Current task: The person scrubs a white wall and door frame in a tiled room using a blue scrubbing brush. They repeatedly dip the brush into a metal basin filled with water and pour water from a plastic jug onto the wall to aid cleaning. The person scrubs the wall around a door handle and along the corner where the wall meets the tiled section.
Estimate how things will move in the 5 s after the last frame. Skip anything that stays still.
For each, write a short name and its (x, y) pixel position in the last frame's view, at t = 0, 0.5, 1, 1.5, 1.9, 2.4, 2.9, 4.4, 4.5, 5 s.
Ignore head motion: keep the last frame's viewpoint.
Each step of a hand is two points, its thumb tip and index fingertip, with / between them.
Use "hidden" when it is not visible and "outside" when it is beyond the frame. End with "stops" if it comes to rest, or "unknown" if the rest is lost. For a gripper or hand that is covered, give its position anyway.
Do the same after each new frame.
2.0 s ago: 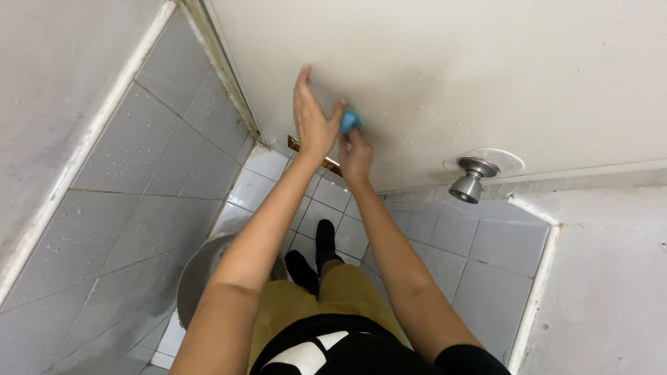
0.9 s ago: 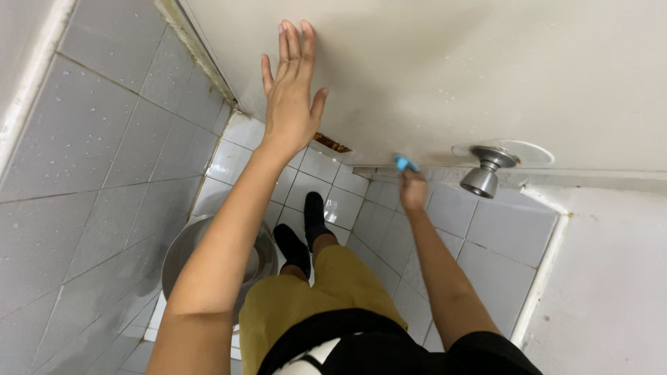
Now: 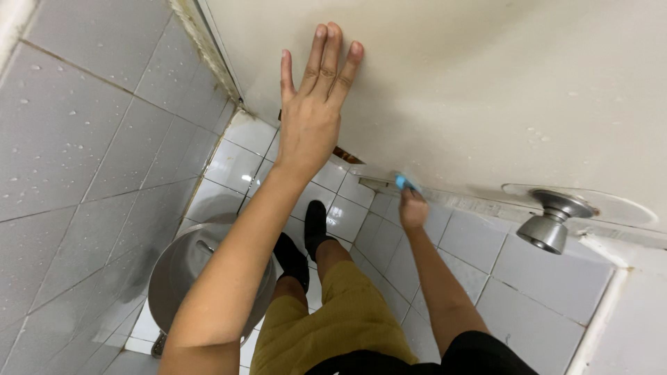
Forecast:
blue scrubbing brush: (404, 183) (381, 161) (382, 159) (408, 177) (487, 198) (384, 173) (392, 174) (452, 194) (430, 191) (375, 187)
left hand: (317, 92)/(357, 43) (310, 104)/(355, 48) (308, 109)/(359, 53) (308, 109)/(355, 51) (311, 113)/(353, 53) (327, 95)/(358, 52) (324, 107)/(362, 61) (321, 104)/(364, 55) (323, 105)/(371, 53) (330, 103)/(375, 59)
right hand: (402, 190)/(402, 190) (387, 175)/(384, 175) (383, 169)/(382, 171) (410, 188)/(410, 186) (473, 206)/(476, 208) (384, 180)/(386, 182) (396, 189)/(397, 189) (453, 208)/(451, 205) (433, 203)/(430, 201) (383, 197)/(381, 195)

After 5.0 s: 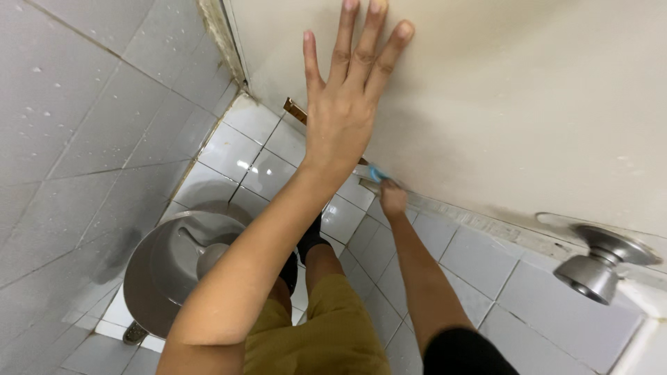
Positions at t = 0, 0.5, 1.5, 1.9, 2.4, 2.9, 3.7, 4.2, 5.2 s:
blue scrubbing brush: (376, 175) (448, 158) outside outside outside hidden hidden hidden (366, 150)
left hand: (339, 79)/(397, 29) (349, 95)/(399, 21) (371, 123)/(361, 41) (380, 136)/(345, 39) (385, 211)/(387, 146) (384, 217)/(393, 152) (288, 241)/(267, 196) (267, 259)/(247, 220) (268, 311)/(245, 284)
right hand: (384, 186)/(382, 184) (440, 171)/(441, 172) outside outside outside unknown

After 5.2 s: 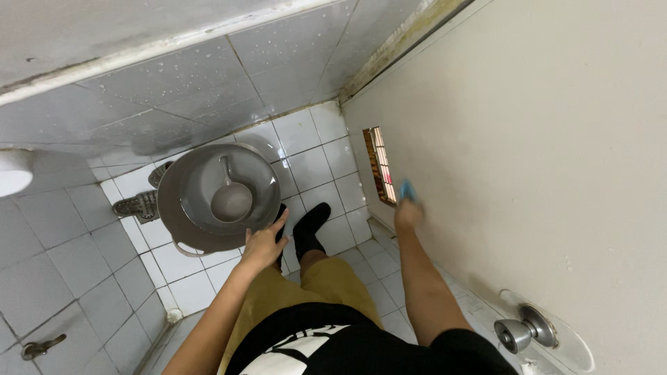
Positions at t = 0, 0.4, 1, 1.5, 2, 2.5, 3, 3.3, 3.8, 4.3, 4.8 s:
blue scrubbing brush: (406, 192) (392, 102) (410, 249) (398, 212) (399, 228) (380, 125) (393, 140) (391, 104) (423, 252) (401, 212) (433, 252)
left hand: (288, 238)/(285, 209) (302, 235)/(299, 206) (316, 244)/(316, 219) (435, 253)/(477, 229) (437, 249)/(479, 229) (458, 234)/(465, 186) (449, 217)/(473, 181) (444, 216)/(467, 174) (428, 196)/(464, 184) (421, 176)/(466, 180) (418, 183)/(463, 169)
right hand: (402, 197)/(405, 202) (384, 113)/(389, 115) (405, 254)/(405, 256) (392, 220)/(394, 223) (392, 232)/(396, 236) (373, 135)/(377, 140) (386, 149)/(389, 150) (382, 113)/(383, 116) (417, 256)/(419, 258) (393, 215)/(393, 212) (425, 259)/(428, 261)

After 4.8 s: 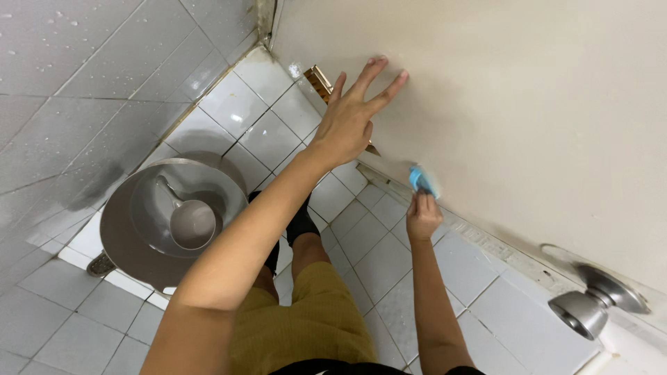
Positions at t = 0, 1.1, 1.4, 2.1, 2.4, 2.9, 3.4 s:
blue scrubbing brush: (422, 182) (489, 274) (581, 320) outside (543, 362) (422, 306) (482, 305)
white door with metal knob: (474, 120) (474, 120) (474, 120) (474, 120) (474, 120) (474, 120) (179, 25)
left hand: (358, 119)/(406, 75) (460, 281)/(477, 251) (549, 291)/(565, 275) (381, 355)/(393, 353) (277, 371)/(288, 361) outside/(231, 367) (246, 325)/(247, 319)
right hand: (416, 193)/(420, 194) (486, 266)/(485, 263) (577, 311)/(580, 302) outside/(629, 354) (489, 319)/(494, 292) (421, 317)/(412, 311) (483, 313)/(481, 301)

